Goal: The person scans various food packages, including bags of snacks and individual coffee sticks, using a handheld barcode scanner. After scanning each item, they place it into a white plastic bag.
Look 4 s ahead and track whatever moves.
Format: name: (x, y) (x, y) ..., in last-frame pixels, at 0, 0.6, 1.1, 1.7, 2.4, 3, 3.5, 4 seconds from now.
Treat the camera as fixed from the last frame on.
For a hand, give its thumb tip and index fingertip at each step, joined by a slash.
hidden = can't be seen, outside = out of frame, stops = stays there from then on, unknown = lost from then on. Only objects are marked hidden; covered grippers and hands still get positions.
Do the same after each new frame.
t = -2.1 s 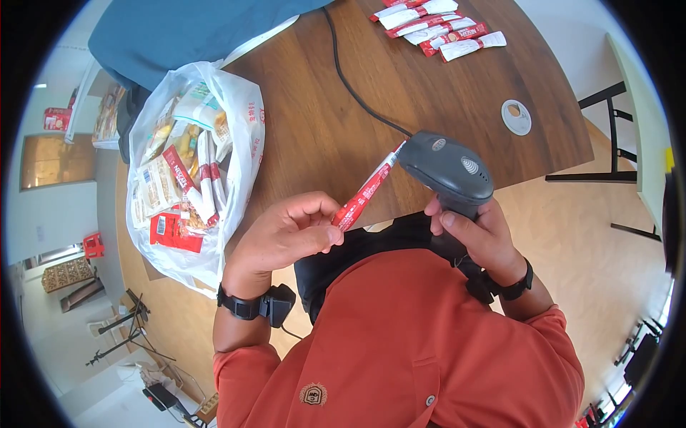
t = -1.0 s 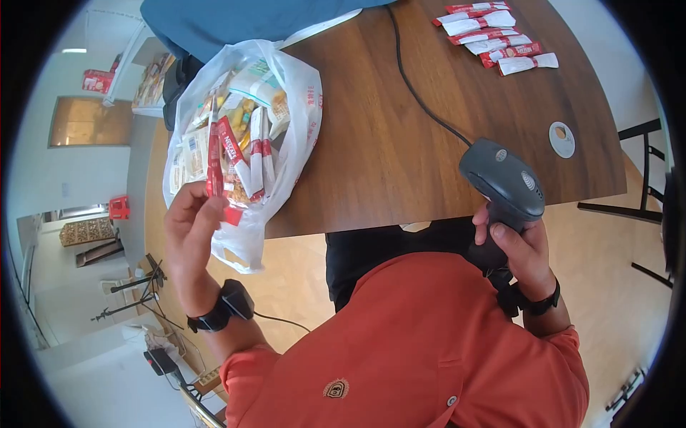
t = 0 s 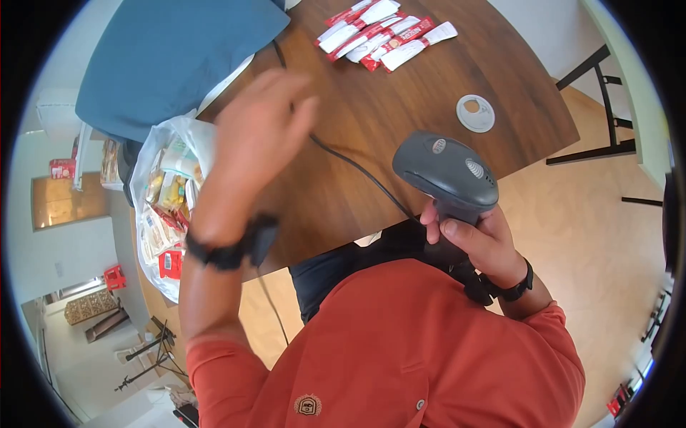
dark gray handheld barcode scanner: (446, 173) (499, 176) (435, 169) (339, 203) (318, 208) (328, 203) (337, 189) (366, 180)
white coffee stick with red band: (420, 45) (389, 70) (325, 133) (271, 184) (255, 193) (263, 192) (147, 233) (154, 219)
left hand: (303, 104)/(298, 84) (368, 94)/(354, 96) (268, 160)/(288, 164) (231, 218)/(249, 209) (233, 234)/(230, 213) (244, 233)/(236, 213) (146, 271)/(141, 260) (175, 228)/(168, 223)
right hand: (448, 224)/(435, 209) (495, 222)/(482, 197) (436, 223)/(425, 209) (350, 253)/(338, 237) (327, 253)/(320, 240) (337, 253)/(327, 240) (349, 232)/(336, 222) (376, 224)/(365, 212)

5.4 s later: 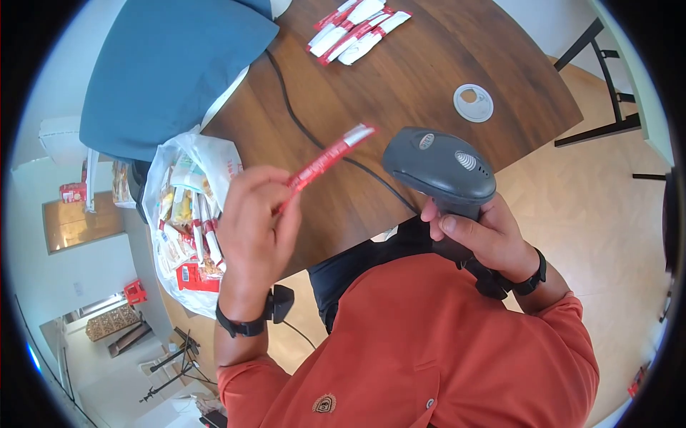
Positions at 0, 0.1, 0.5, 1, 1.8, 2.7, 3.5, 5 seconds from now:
dark gray handheld barcode scanner: (439, 167) (427, 172) (365, 199) (314, 220) (327, 201) (415, 165) (476, 152) (337, 227)
red coffee stick: (329, 158) (322, 178) (269, 234) (244, 260) (185, 248) hidden (191, 224) (191, 224)
white coffee stick with red band: (375, 36) (375, 36) (375, 36) (375, 36) (375, 36) (375, 36) (367, 100) (265, 234)
left hand: (292, 192)/(285, 191) (287, 214)/(282, 214) (250, 268)/(248, 275) (238, 293)/(232, 304) (180, 279)/(177, 283) (315, 77)/(315, 66) (345, 126)/(337, 109) (263, 255)/(247, 248)
right hand: (446, 220)/(436, 201) (434, 228)/(423, 207) (378, 254)/(368, 236) (334, 266)/(326, 254) (344, 245)/(330, 233) (422, 218)/(409, 200) (479, 203)/(463, 178) (357, 279)/(344, 266)

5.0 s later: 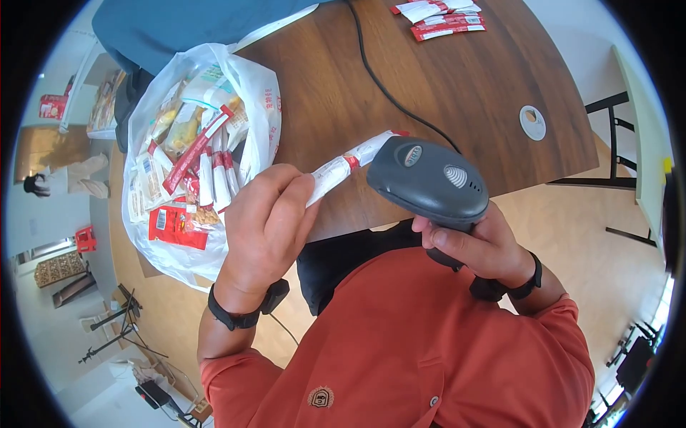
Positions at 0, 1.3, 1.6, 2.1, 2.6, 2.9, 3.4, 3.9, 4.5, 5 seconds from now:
dark gray handheld barcode scanner: (429, 181) (422, 181) (423, 179) (447, 167) (489, 161) (543, 179) (547, 160) (523, 164) (454, 164) (436, 163)
white coffee stick with red band: (349, 164) (362, 151) (364, 151) (156, 145) hidden hidden hidden (155, 151) stops
red coffee stick: (450, 30) (450, 30) (450, 30) (450, 30) (450, 30) (457, 33) (439, 75) (449, 140) (349, 168) (336, 174)
left hand: (312, 197)/(311, 179) (332, 190)/(328, 169) (336, 192)/(331, 169) (157, 166)/(146, 155) (348, 55)/(359, 40) (432, 40)/(425, 31) (413, 79)/(401, 81) (407, 162)/(402, 160) (317, 198)/(308, 196) (311, 202)/(300, 201)
right hand: (437, 242)/(426, 225) (433, 238)/(423, 223) (429, 234)/(418, 223) (453, 219)/(443, 206) (493, 215)/(485, 193) (538, 221)/(532, 208) (545, 202)/(537, 185) (522, 213)/(513, 196) (459, 215)/(448, 201) (440, 213)/(430, 200)

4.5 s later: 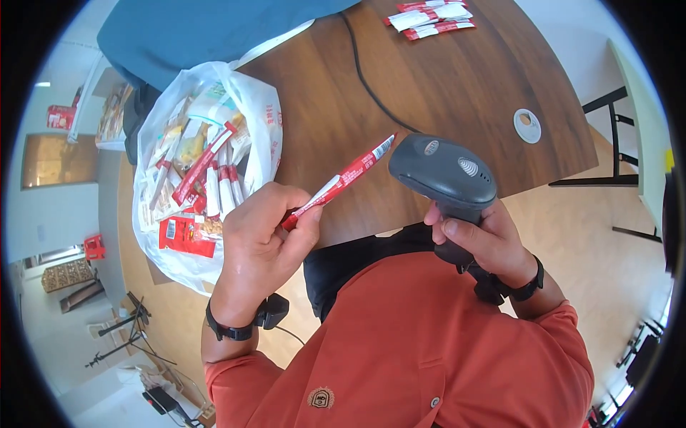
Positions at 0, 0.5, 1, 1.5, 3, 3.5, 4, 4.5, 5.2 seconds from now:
dark gray handheld barcode scanner: (443, 172) (425, 173) (431, 172) (432, 172) (452, 172) (472, 170) (509, 172) (533, 185) (513, 162)
red coffee stick: (342, 181) (330, 186) (339, 184) (342, 185) (175, 158) (199, 164) hidden hidden hidden
white coffee stick with red band: (430, 15) (430, 15) (430, 15) (430, 15) (430, 15) (430, 15) (430, 15) (417, 12) (406, 11)
bunch of red and white coffee sticks: (432, 18) (432, 18) (432, 18) (432, 18) (432, 18) (432, 18) (432, 18) (425, 15) (417, 14)
left hand: (313, 209)/(305, 208) (308, 213)/(298, 212) (316, 211)/(306, 208) (317, 212)/(308, 208) (164, 196)/(162, 186) (175, 198)/(174, 192) (251, 100)/(247, 86) (409, 21)/outside (408, 31)/(396, 3)
right hand: (449, 222)/(438, 209) (430, 220)/(421, 208) (436, 218)/(428, 204) (438, 220)/(429, 204) (457, 218)/(445, 203) (478, 217)/(465, 195) (510, 216)/(502, 202) (526, 221)/(518, 213) (509, 198)/(501, 186)

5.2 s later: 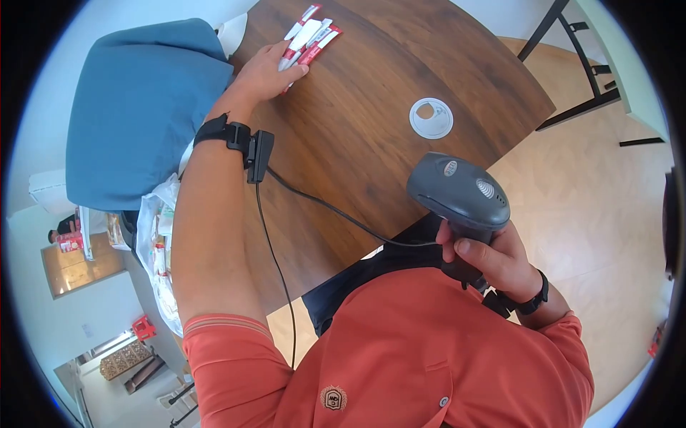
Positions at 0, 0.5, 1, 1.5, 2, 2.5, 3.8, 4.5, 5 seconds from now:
dark gray handheld barcode scanner: (459, 192) (440, 206) (420, 242) (405, 253) (375, 249) (349, 258) (347, 250) stops
white coffee stick with red band: (295, 47) (308, 104) (308, 142) (310, 154) (246, 248) (273, 268) (273, 257) (278, 256) (280, 256)
bunch of red and white coffee sticks: (309, 42) (318, 87) (299, 110) stops
left hand: (306, 68)/(285, 42) (303, 125)/(289, 94) (278, 155)/(268, 152) (297, 177)/(286, 166) (247, 263)/(229, 259) (268, 289)/(251, 281) (274, 290)/(258, 278) (283, 289)/(265, 280) (286, 290)/(269, 282)
right hand: (460, 243)/(448, 229) (445, 259)/(434, 250) (425, 294)/(412, 279) (413, 304)/(399, 283) (391, 299)/(376, 284) (372, 307)/(357, 291) (369, 299)/(355, 283) stops

